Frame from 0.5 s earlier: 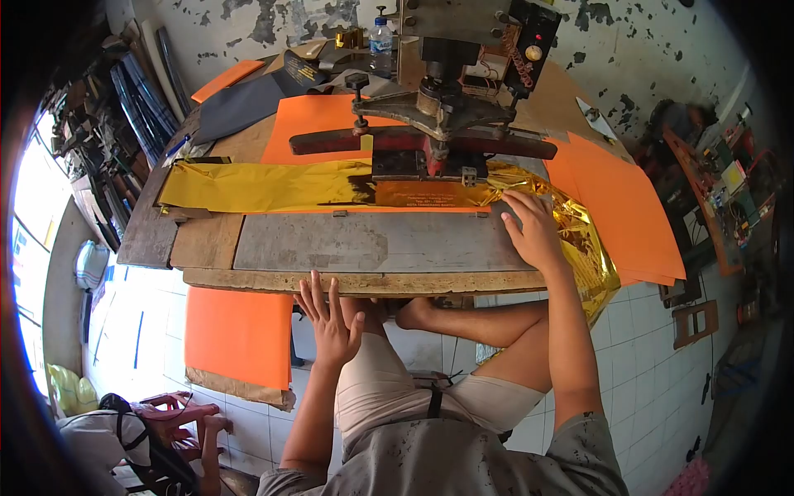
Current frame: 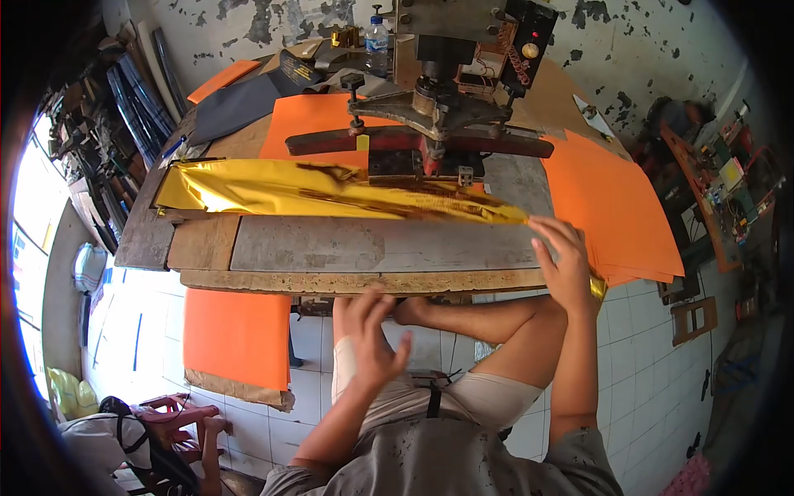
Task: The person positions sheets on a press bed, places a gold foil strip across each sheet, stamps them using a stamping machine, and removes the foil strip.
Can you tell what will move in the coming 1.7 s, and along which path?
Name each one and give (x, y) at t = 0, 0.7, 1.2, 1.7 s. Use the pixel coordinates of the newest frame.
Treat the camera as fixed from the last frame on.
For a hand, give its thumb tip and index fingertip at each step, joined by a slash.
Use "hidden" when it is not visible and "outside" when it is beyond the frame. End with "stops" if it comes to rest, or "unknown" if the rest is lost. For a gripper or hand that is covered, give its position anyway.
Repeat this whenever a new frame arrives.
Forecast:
gold foil strip: (354, 193) (357, 273) (359, 282) (364, 285)
left hand: (405, 330)/(386, 296) (474, 352)/(488, 337) (473, 355)/(484, 338) (472, 347)/(483, 344)
right hand: (537, 241)/(534, 224) (504, 360)/(519, 327) (526, 354)/(533, 318) (529, 352)/(539, 317)

